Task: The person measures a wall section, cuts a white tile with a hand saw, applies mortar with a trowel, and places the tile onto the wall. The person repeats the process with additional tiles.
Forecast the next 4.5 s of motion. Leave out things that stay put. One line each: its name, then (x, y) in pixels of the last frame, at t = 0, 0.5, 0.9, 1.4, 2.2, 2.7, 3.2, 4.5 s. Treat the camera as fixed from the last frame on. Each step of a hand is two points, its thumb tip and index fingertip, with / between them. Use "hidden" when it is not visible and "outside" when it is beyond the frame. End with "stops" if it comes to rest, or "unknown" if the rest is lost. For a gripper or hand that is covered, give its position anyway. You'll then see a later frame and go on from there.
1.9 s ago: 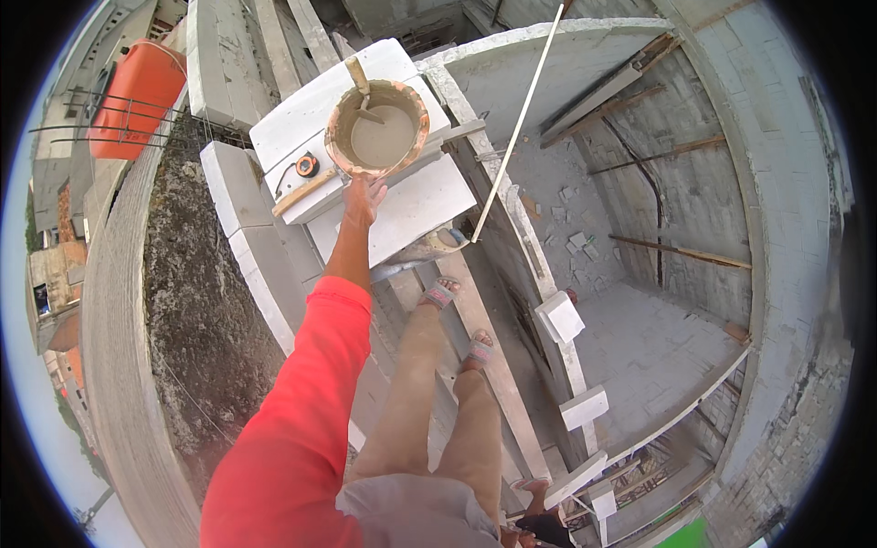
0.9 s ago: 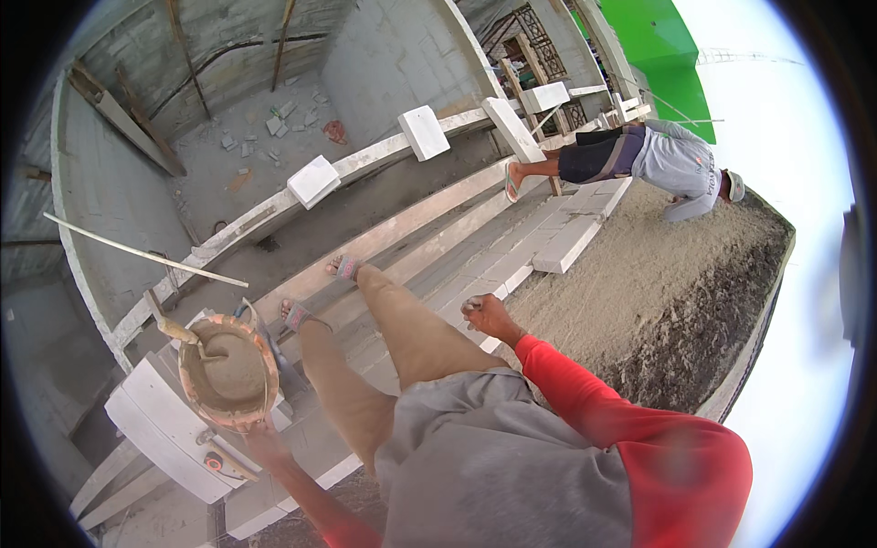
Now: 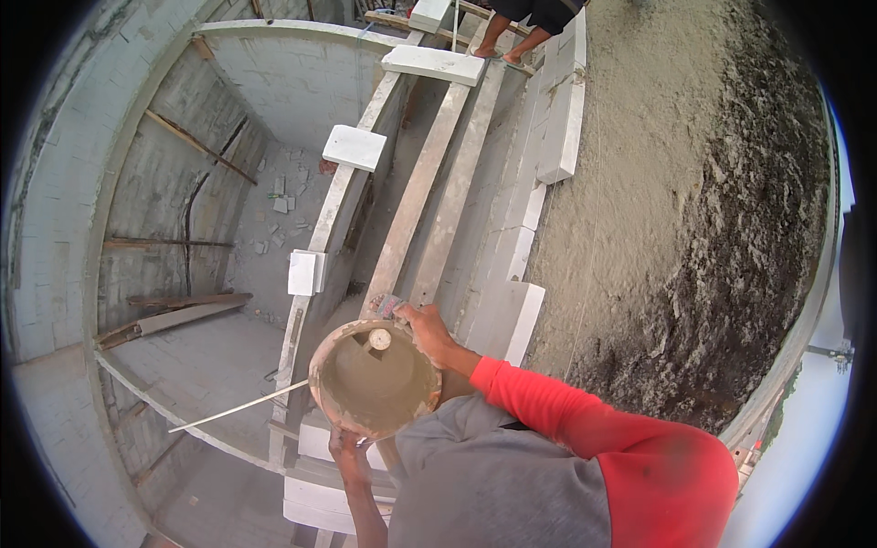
orange mortar bucket: (374, 378) (379, 355) (381, 344) (406, 299) (450, 260) (428, 239) (414, 243) (432, 247)
wooden-handled trowel: (377, 345) (377, 345) (401, 298) (400, 309) (478, 312) (534, 279) (501, 257) (493, 283)
left hand: (355, 429)/(348, 409) (351, 394)/(335, 374) (349, 387)/(338, 374) (381, 332)/(376, 331) (410, 280)/(404, 263) (386, 265)/(380, 245) (376, 270)/(365, 250) (414, 249)/(395, 238)
right hand: (399, 309)/(403, 330) (439, 274)/(419, 297) (429, 272)/(429, 257) (470, 294)/(463, 278) (560, 299)/(557, 278) (595, 252)/(595, 236) (555, 232)/(561, 244) (506, 264)/(498, 273)

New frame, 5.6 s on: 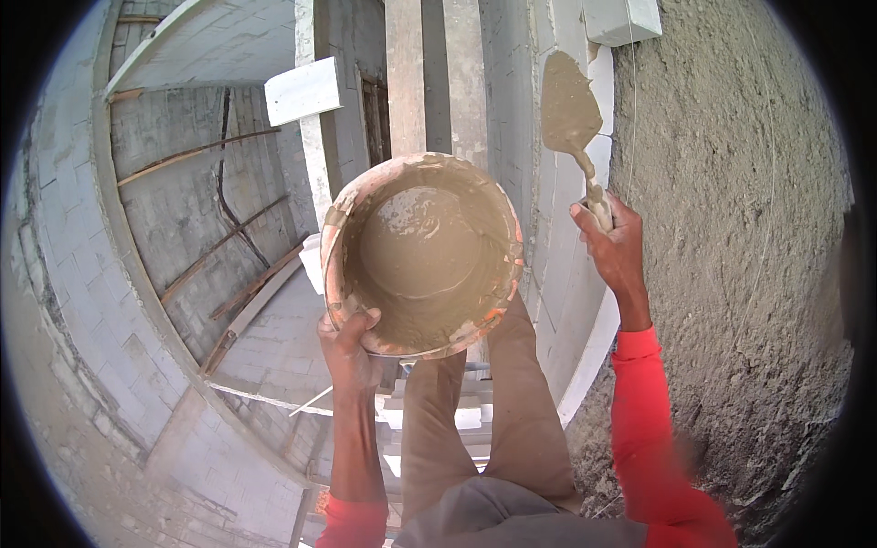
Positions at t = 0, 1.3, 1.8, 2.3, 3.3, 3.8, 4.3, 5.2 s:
orange mortar bucket: (422, 255) (450, 213) (444, 235) (458, 237) (477, 224) (464, 237) (457, 236) (484, 233)
wooden-handled trowel: (578, 141) (661, 135) (619, 145) (651, 180) (638, 260) (620, 198) (616, 230) (659, 306)
left hand: (372, 315)/(360, 280) (402, 264)/(393, 244) (399, 283)/(392, 266) (413, 282)/(407, 270) (428, 268)/(423, 265) (418, 280)/(416, 272) (412, 280)/(412, 271) (436, 274)/(432, 279)
right hand: (575, 207)/(582, 213) (646, 176)/(648, 183) (620, 192)/(631, 194) (635, 217)/(642, 219) (626, 315)/(628, 314) (635, 239)/(643, 235) (636, 253)/(641, 244) (652, 376)/(665, 345)

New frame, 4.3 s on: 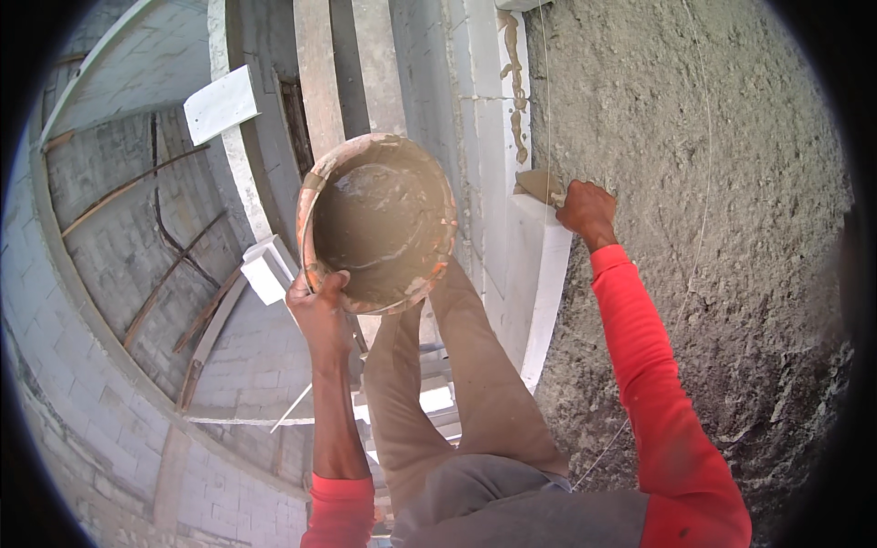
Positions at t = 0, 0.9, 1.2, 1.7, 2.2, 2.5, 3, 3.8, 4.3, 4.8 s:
orange mortar bucket: (377, 223) (402, 216) (428, 221) (437, 223) (393, 236) (392, 232) (433, 180) (400, 169) (346, 225) (379, 175)
wooden-handled trowel: (545, 190) (599, 258) (491, 231) (601, 271) (562, 226) (597, 265) (481, 196) (564, 52) outside (457, 167)
left hand: (340, 275)/(339, 266) (362, 265)/(359, 271) (387, 268)/(387, 269) (394, 271)/(389, 276) (354, 286)/(354, 288) (351, 281)/(351, 284) (394, 232)/(398, 224) (353, 231)/(349, 233) (313, 281)/(311, 273) (350, 233)/(350, 233)
right hand: (570, 210)/(574, 200) (605, 329)/(613, 297) (527, 284)/(529, 257) (615, 337)/(618, 319) (584, 282)/(586, 259) (604, 335)/(614, 303) (520, 258)/(532, 228) (575, 93)/(590, 97) (621, 27)/(644, 34) (533, 200)/(523, 168)

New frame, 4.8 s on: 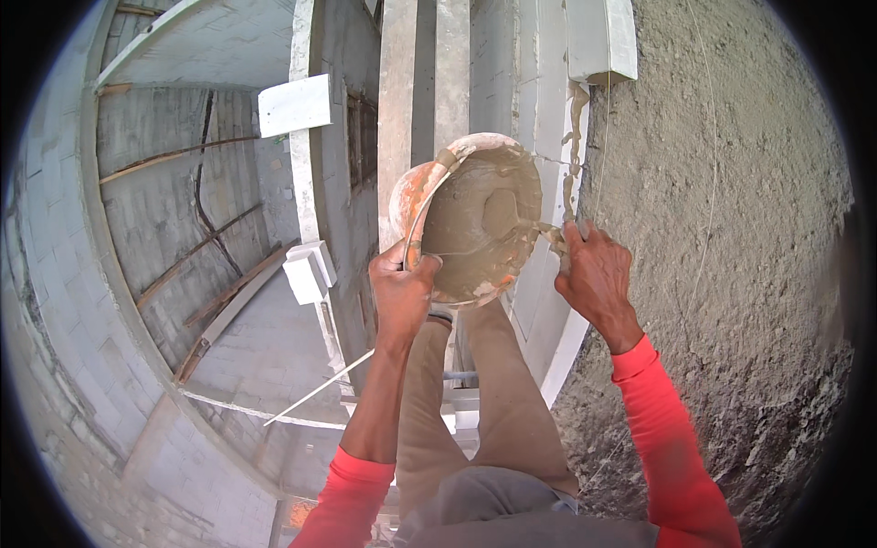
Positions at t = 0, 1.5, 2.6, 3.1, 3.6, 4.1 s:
orange mortar bucket: (466, 219) (440, 250) (475, 238) (443, 248) (422, 195) (422, 166)
wooden-handled trowel: (523, 223) (612, 163) (576, 259) (581, 204) (565, 208) (500, 201)
left hand: (432, 262)/(432, 262) (399, 300)/(395, 285) (432, 273)/(430, 274) (403, 287)/(400, 289) (398, 218)/(397, 210) (397, 178)/(397, 175)
right hand: (579, 261)/(576, 234) (615, 220)/(619, 225) (575, 297)/(572, 309) (567, 236)/(579, 245) (559, 243)/(551, 256) (502, 232)/(506, 240)

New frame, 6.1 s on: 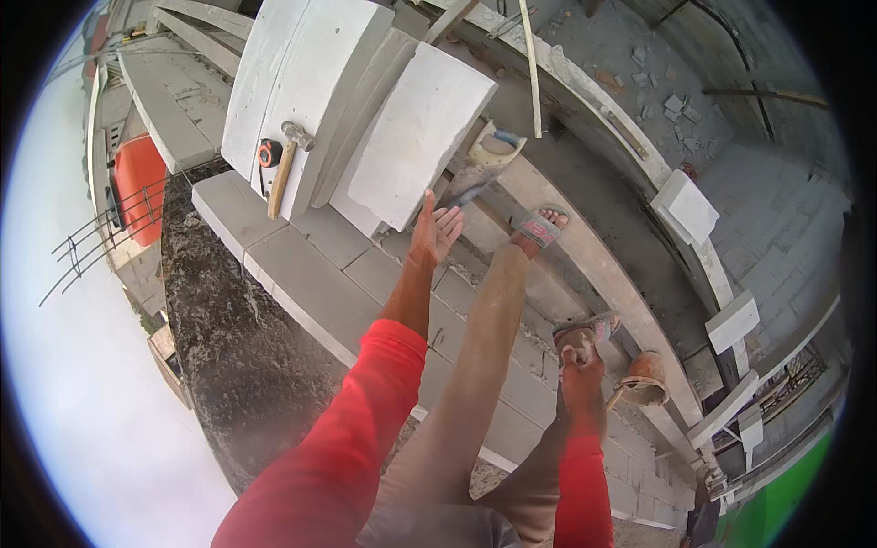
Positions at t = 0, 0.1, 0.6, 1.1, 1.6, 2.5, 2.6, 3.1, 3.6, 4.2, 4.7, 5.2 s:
large white block: (418, 134) (418, 134) (413, 129) (448, 165) (637, 354) (593, 528) (581, 529) (562, 516) (563, 507) (567, 484) (568, 471) (568, 471)
left hand: (427, 204)/(434, 219) (426, 183)/(446, 203) (393, 148)/(410, 149) (418, 166)/(429, 171) (605, 347)/(586, 307) (640, 388)/(628, 356) (625, 347)/(610, 314) (642, 334)/(628, 310) (643, 335)/(630, 303) (635, 328)/(623, 296) (637, 322)/(624, 292) (627, 322)/(615, 302)
right hand: (567, 347)/(577, 338) (573, 356)/(585, 346) (609, 399)/(615, 389) (585, 411)/(590, 403) (590, 418)/(637, 392) (580, 520)/(563, 523) (570, 520)/(552, 522) (553, 508)/(535, 512) (554, 500)/(537, 503) (560, 477)/(544, 480) (562, 464)/(542, 469) (562, 461)/(543, 467)

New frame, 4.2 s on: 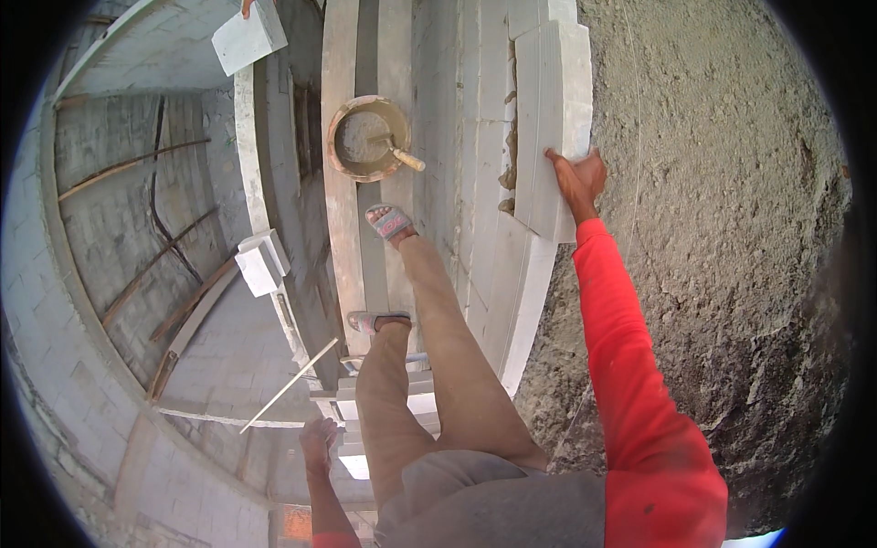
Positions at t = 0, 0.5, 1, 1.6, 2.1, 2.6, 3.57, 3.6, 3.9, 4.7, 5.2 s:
large white block: (552, 130) (540, 130) (538, 127) (533, 124) (534, 124) (536, 129) (527, 132) (529, 131) (535, 125) (545, 127) (545, 130)
left hand: (319, 421)/(321, 416) (317, 416)/(320, 412) (324, 399)/(328, 397) (325, 387)/(327, 386) (319, 368)/(321, 366) (326, 367)/(328, 365) (339, 355)/(339, 354) (337, 357)/(337, 355) (335, 349)/(334, 348) (328, 364)/(330, 359) (317, 422)/(316, 413)
right hand: (549, 153)/(579, 154) (533, 151)/(570, 151) (531, 151)/(566, 153) (532, 154)/(565, 154) (542, 145)/(579, 147) (549, 147)/(563, 144) (520, 187)/(565, 161) (520, 188)/(565, 161) (548, 148)/(573, 135) (504, 164)/(530, 141) (478, 354)/(498, 328)

